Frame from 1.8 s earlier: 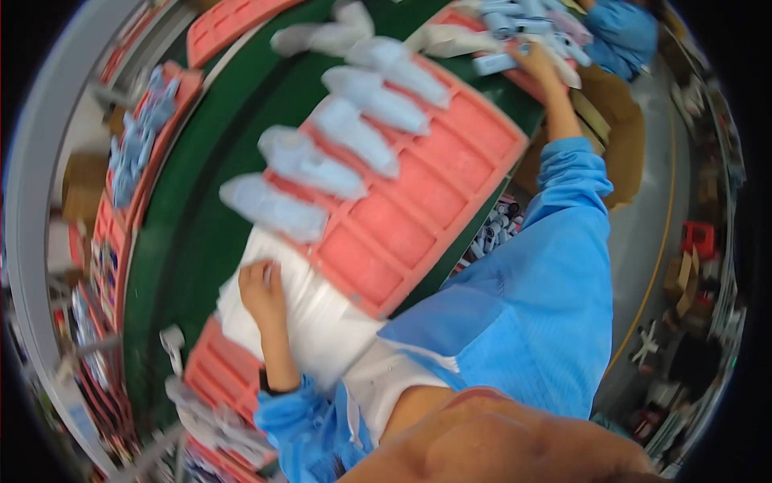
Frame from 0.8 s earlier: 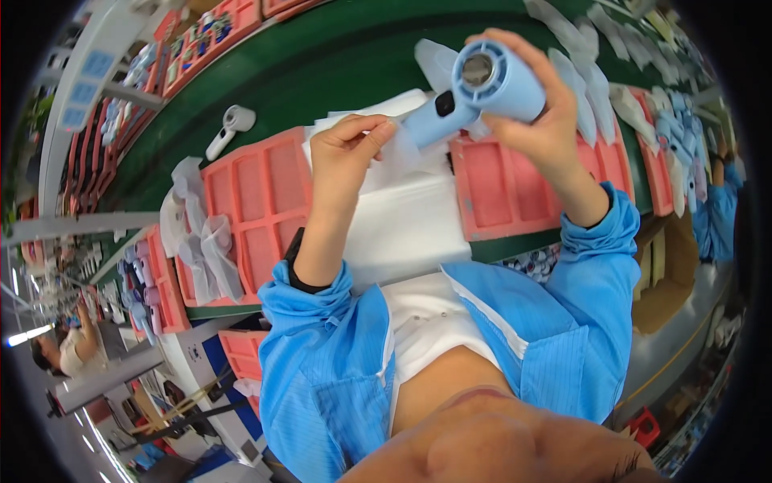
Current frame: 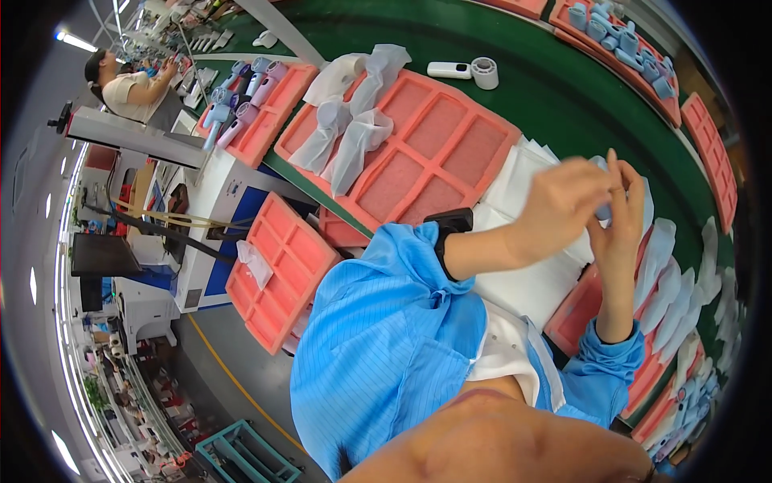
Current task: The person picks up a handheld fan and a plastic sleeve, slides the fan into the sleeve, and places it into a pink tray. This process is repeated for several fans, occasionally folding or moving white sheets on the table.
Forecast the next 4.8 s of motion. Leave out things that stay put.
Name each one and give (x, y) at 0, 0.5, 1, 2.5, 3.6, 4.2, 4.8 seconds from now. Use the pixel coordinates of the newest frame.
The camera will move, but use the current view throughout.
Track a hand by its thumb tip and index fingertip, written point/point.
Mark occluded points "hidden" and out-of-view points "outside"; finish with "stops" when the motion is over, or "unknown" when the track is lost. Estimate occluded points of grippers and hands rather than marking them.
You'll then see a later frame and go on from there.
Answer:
light blue handheld fan: (601, 193) (576, 167) (581, 166) (648, 383) stops
translucent plastic sleeve: (600, 169) (590, 160) (606, 181) (646, 385) stops
light blue handheld fan: hidden hidden hidden (689, 395) (674, 339) (653, 308) (629, 282)
translucent plastic sleeve: hidden hidden hidden hidden (580, 216) (592, 242) (651, 246)
left hand: (601, 203)/(614, 178) (580, 205)/(594, 161) (586, 201)/(586, 183) (548, 196)/(552, 181) (572, 195)/(569, 187) (588, 221)/(583, 219) (617, 259)/(625, 253)
right hand: (597, 202)/(611, 156) (584, 209)/(610, 171) (573, 205)/(599, 184) (695, 397)/(689, 414) (663, 354)/(685, 340) (627, 314)/(659, 286) (596, 271)/(636, 240)

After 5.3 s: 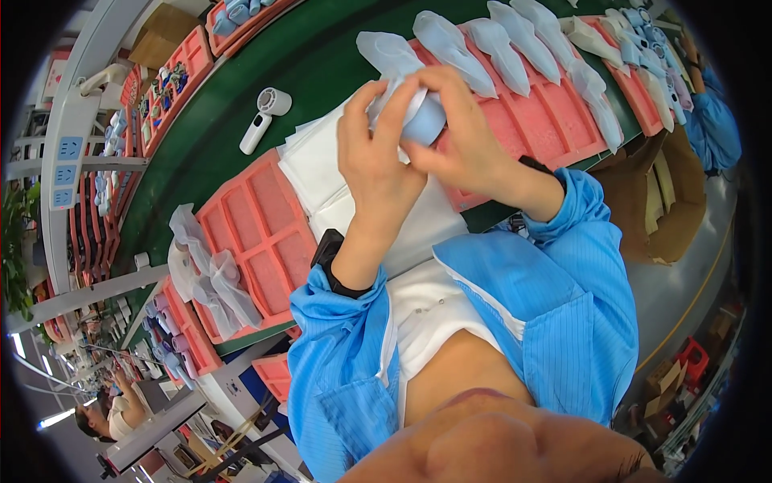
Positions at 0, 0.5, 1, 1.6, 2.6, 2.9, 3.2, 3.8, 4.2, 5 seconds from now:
light blue handheld fan: (417, 115) (410, 110) (428, 85) (571, 96) (577, 108) stops
translucent plastic sleeve: (398, 103) (413, 106) (429, 89) (571, 98) (579, 112) stops
light blue handheld fan: hidden hidden hidden hidden (623, 22) (477, 110) (412, 146) (427, 130) (424, 118) (425, 150)
translucent plastic sleeve: hidden hidden hidden hidden (380, 112) (398, 127) (353, 115) (395, 106) (409, 103) (423, 144)
left hand: (414, 132)/(401, 92) (422, 148)/(394, 129) (404, 131)/(393, 129) (367, 129)/(355, 121) (369, 122)/(362, 121) (380, 134)/(374, 133) (349, 139)/(344, 132) (354, 132)/(363, 115) (429, 137)/(424, 127) (427, 181)/(406, 141)
right hand: (415, 142)/(413, 70) (432, 136)/(431, 99) (439, 123)/(447, 96) (572, 113)/(581, 96) (628, 34)/(638, 24) (482, 141)/(490, 87) (416, 178)/(403, 112) (436, 157)/(424, 90) (425, 151)/(410, 90) (433, 176)/(422, 126)

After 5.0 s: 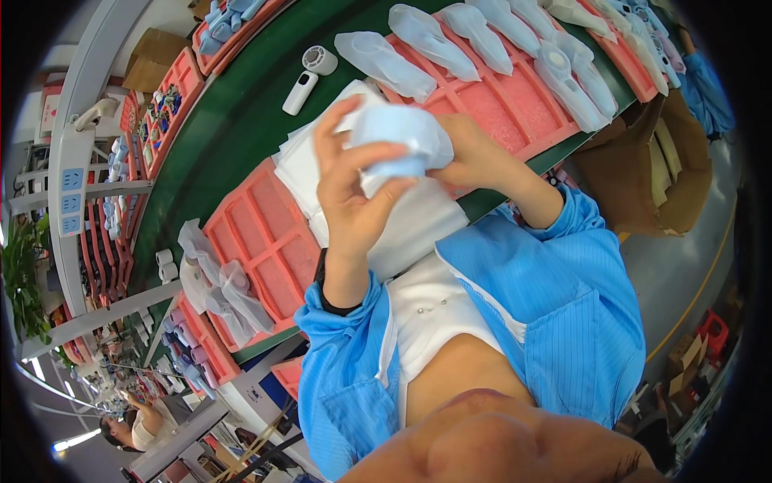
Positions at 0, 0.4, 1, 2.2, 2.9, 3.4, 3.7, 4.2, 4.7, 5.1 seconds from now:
light blue handheld fan: (401, 141) (393, 106) (528, 76) hidden (500, 76) stops
translucent plastic sleeve: (398, 135) (394, 108) (528, 78) hidden (503, 79) stops
white handheld fan: (310, 75) (310, 75) (327, 64) (355, 31) (305, 91) (279, 134) (275, 137) (298, 46) (343, 5) (343, 5)
translucent plastic sleeve: hidden hidden hidden (346, 116) (290, 101) (278, 132) (260, 148) (300, 47) (342, 8) (342, 8)
white handheld fan: hidden hidden hidden (168, 248) (168, 248) (168, 248) (168, 248) (168, 248) (177, 238) (178, 204)
left hand: (412, 172)/(383, 135) (399, 147)/(371, 149) (335, 81)/(307, 77) (340, 113)/(341, 116) (337, 115)/(331, 103) (309, 157)/(265, 138) (282, 148)/(256, 161) (205, 184)/(199, 191) (191, 238)/(177, 249) (194, 188)/(170, 197)
right hand: (421, 167)/(403, 119) (413, 144)/(416, 105) (530, 107)/(538, 78) (370, 42)/(360, 6) (330, 97)/(288, 66) (332, 142)/(296, 122) (314, 126)/(290, 111) (323, 66)/(319, 47) (331, 97)/(307, 84) (321, 115)/(291, 96)

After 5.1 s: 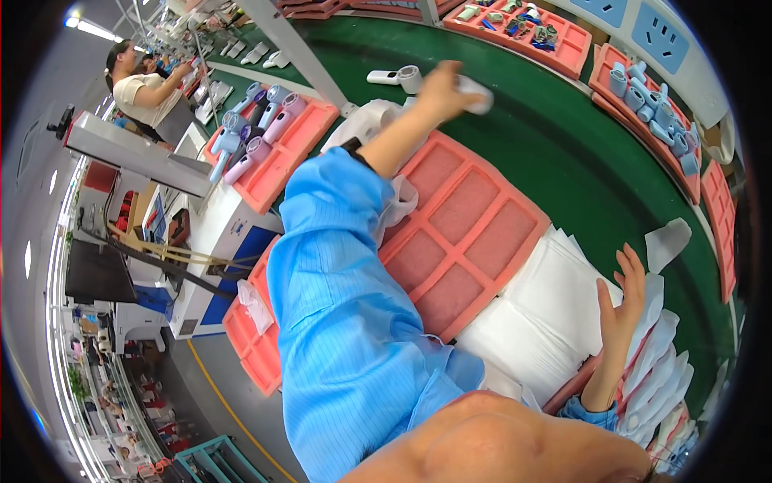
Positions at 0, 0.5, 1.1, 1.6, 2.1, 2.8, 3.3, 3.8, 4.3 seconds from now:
white handheld fan: (468, 94) (676, 313) (686, 354) (637, 322) (648, 304) (627, 274) (644, 221) (672, 254) (672, 254)
translucent plastic sleeve: hidden hidden (604, 317) (628, 282) (644, 297) (633, 285) (643, 224) (670, 254) (670, 254)
white handheld fan: (399, 78) (399, 78) (399, 78) (399, 78) (399, 78) (399, 78) (442, 94) (520, 131) (692, 351)
left hand: (486, 108)/(460, 70) (618, 288)/(633, 252) (593, 299)/(591, 292) (623, 282)/(625, 279) (619, 327)/(639, 306) (617, 305)/(619, 286) (497, 104)/(469, 76) (510, 140)/(503, 111) (607, 306)/(618, 280)
right hand: (603, 287)/(621, 256) (658, 314)/(691, 298) (672, 358)/(698, 333) (613, 329)/(648, 292) (624, 302)/(656, 275) (606, 296)/(630, 282) (622, 247)/(632, 233) (602, 284)/(620, 255) (648, 300)/(679, 286)

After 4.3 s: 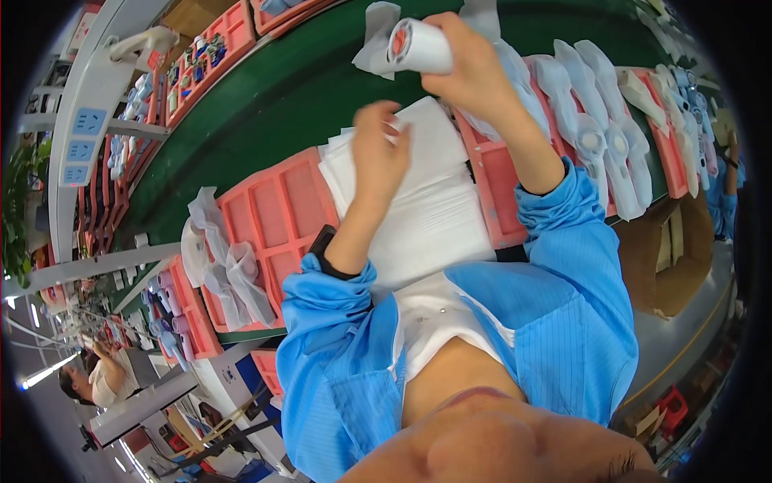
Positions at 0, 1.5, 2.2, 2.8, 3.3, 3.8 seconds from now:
white handheld fan: (420, 47) (381, 99) (332, 101) (331, 75) hidden hidden
translucent plastic sleeve: hidden (372, 94) (342, 99) (337, 73) hidden hidden
stack of white plastic sleeves: (428, 229) (428, 229) (428, 229) (428, 229) (418, 245) (412, 239)
left hand: (412, 126)/(390, 104) (405, 138)/(400, 123) (348, 141)/(304, 135) (332, 190)/(316, 181) (411, 264)/(403, 246) (398, 250)/(389, 239)
right hand: (420, 77)/(419, 33) (397, 116)/(376, 55) (389, 126)/(377, 98) (362, 116)/(372, 101) (456, 245)/(450, 228) (447, 211)/(443, 200)

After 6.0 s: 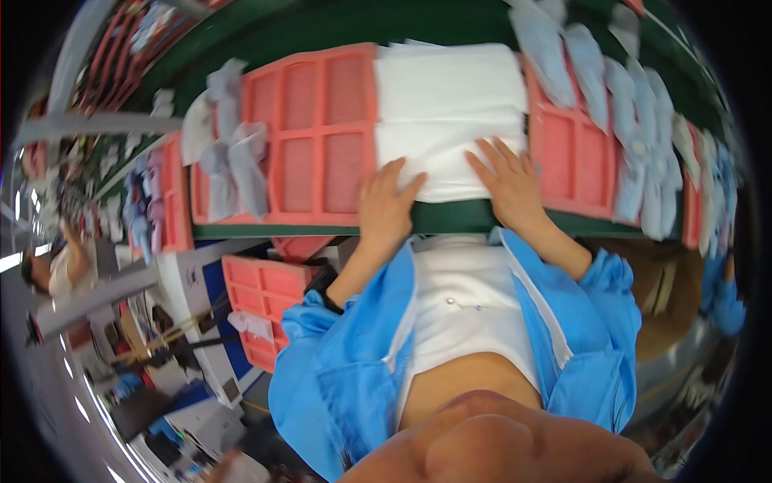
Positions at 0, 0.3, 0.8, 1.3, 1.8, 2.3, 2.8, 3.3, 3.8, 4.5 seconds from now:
stack of white plastic sleeves: (449, 159) (452, 153) (470, 154) stops
bunch of light blue handheld fans: hidden hidden hidden (714, 207) (714, 207) (714, 207) (717, 194) (720, 198) (723, 208) (649, 173)
left hand: (399, 200)/(417, 173) (407, 194)/(428, 156) (409, 190)/(414, 164) (409, 159)/(411, 150) (393, 148)/(392, 143) (397, 154)/(396, 148) (408, 157)/(407, 152) (413, 163)/(411, 156) (420, 161)/(418, 154) (444, 170)/(445, 163)
right hand: (489, 180)/(466, 150) (476, 204)/(470, 153) (589, 171)/(605, 145) (714, 246)/(710, 245) (719, 246)/(717, 246) (702, 225)/(710, 232) (706, 212)/(715, 212) (709, 215)/(721, 208) (712, 216)/(721, 213) (646, 201)/(646, 168)

